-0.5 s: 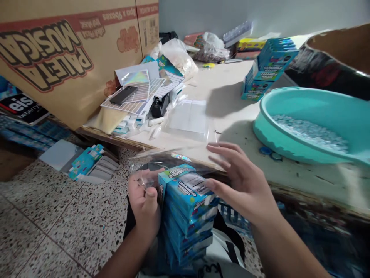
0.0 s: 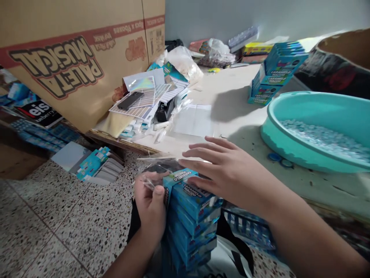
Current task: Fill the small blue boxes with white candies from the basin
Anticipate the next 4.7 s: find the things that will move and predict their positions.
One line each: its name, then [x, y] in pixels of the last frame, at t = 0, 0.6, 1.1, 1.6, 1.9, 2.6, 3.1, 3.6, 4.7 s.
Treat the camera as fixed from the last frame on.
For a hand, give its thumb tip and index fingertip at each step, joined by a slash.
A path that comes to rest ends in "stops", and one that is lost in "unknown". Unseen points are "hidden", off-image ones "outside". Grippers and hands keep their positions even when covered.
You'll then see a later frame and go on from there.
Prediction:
clear plastic bag: [162, 168] [158, 172] [156, 174] [165, 162] [218, 103] hidden hidden hidden hidden
blue cardboard display tray: [175, 181] [156, 192] [168, 199] [174, 190] [174, 190] [177, 189] [177, 188] [179, 188] [176, 191]
small blue candy box: hidden [174, 225] [174, 225] [174, 225] [174, 225] [170, 226] [244, 151] stops
left hand: [159, 184]/[156, 177] [187, 190]/[182, 187] [175, 221]/[173, 187] [177, 216]/[175, 180] [178, 215]/[177, 177] [178, 201]/[179, 176] [180, 204]/[180, 176] [181, 201]/[179, 175] [176, 207]/[174, 170]
right hand: [187, 179]/[176, 169] [178, 172]/[173, 175] [176, 179]/[168, 179] [194, 151]/[182, 148] [237, 89]/[231, 85] [178, 231]/[169, 217] [241, 153]/[250, 140] [194, 189]/[193, 184] [183, 195]/[181, 185]

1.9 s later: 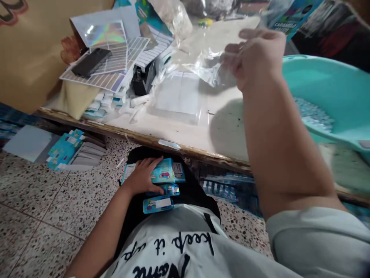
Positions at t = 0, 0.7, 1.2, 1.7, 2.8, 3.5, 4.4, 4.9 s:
blue cardboard display tray: [159, 171] [162, 169] [163, 169] [164, 169] [161, 173] [165, 161] [165, 162] [158, 161]
small blue candy box: [158, 205] [156, 208] [232, 127] [230, 124] stops
left hand: [164, 194]/[162, 158] [164, 180]/[164, 156] [166, 183]/[165, 156] [167, 180]/[164, 155] [161, 188]/[157, 153] [174, 180]/[163, 148] [164, 174]/[153, 153] [156, 170]/[148, 153]
right hand: [234, 43]/[228, 36] [164, 210]/[154, 200] [228, 129]/[239, 114] [179, 167]/[178, 163] [168, 176]/[166, 165] [168, 174]/[167, 168] [165, 176]/[164, 168] [162, 201]/[165, 181]

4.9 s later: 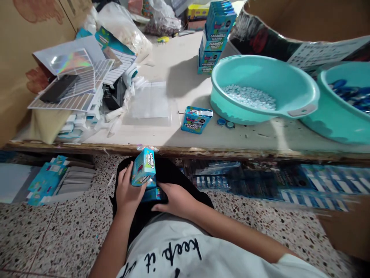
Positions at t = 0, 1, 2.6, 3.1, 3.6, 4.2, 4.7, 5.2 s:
blue cardboard display tray: [143, 167] [141, 165] [121, 177] [107, 180] [110, 192] [108, 183] [98, 190] [111, 178]
small blue candy box: [154, 195] [217, 119] [198, 107] stops
small blue candy box: hidden hidden [138, 181] [131, 183] [133, 191] [136, 191] [143, 215] [144, 216]
left hand: [143, 177]/[132, 161] [141, 175]/[129, 162] [131, 183]/[121, 175] [121, 185]/[116, 180] [127, 196]/[124, 188] [127, 193]/[125, 184] [118, 194]/[121, 187] [126, 189]/[128, 183]
right hand: [154, 206]/[154, 185] [213, 124]/[213, 108] [131, 184]/[140, 169] [128, 182]/[134, 175] [132, 201]/[134, 182] [135, 204]/[137, 183] [148, 218]/[132, 203] [148, 228]/[133, 200]

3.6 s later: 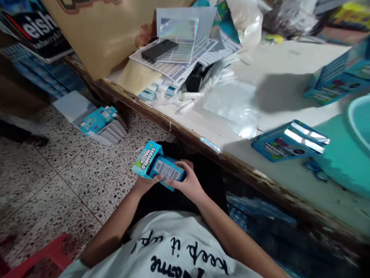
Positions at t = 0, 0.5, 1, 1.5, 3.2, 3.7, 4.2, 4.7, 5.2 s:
blue cardboard display tray: [147, 160] [150, 152] [140, 153] [155, 149] [211, 180] [204, 172] [191, 160] [178, 159] [167, 158]
small blue candy box: [168, 171] [169, 174] [169, 198] [171, 200] [312, 121] [310, 123] [310, 123] [310, 123] hidden
pair of small blue candy boxes: hidden hidden [163, 175] [169, 176] [193, 202] [192, 198] [190, 189] [193, 188] [239, 115]
left hand: [162, 173]/[157, 164] [163, 171]/[160, 161] [157, 167]/[155, 161] [165, 167]/[164, 162] [202, 195]/[198, 188] [200, 188]/[195, 181] [191, 176]/[187, 173] [183, 174]/[179, 170] [170, 162]/[166, 160]
right hand: [167, 180]/[173, 165] [165, 184]/[170, 166] [171, 203]/[165, 182] [170, 211]/[169, 180] [317, 112]/[303, 110] [299, 147]/[280, 146] [176, 206]/[191, 175] [194, 200]/[199, 183] [240, 126]/[241, 88]

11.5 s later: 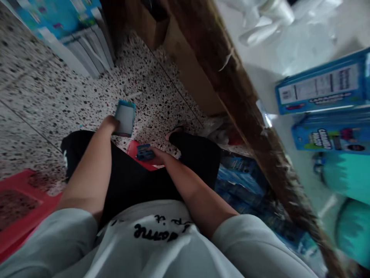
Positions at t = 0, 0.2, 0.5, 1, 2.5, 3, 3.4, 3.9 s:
blue cardboard display tray: [125, 118] [122, 126] [117, 127] [133, 145] [170, 196] [154, 195] stops
small blue candy box: [145, 152] [146, 151] [149, 143] [151, 131] hidden [152, 154] stops
left hand: [118, 124]/[114, 125] [116, 129]/[112, 128] [110, 132]/[104, 121] [137, 140]/[136, 126] [160, 182]/[167, 178] [134, 164]/[141, 157] [135, 167]/[138, 154] [139, 170]/[127, 166]
right hand: [144, 151]/[140, 154] [147, 148]/[141, 154] [151, 139]/[144, 146] [153, 130]/[144, 137] unknown

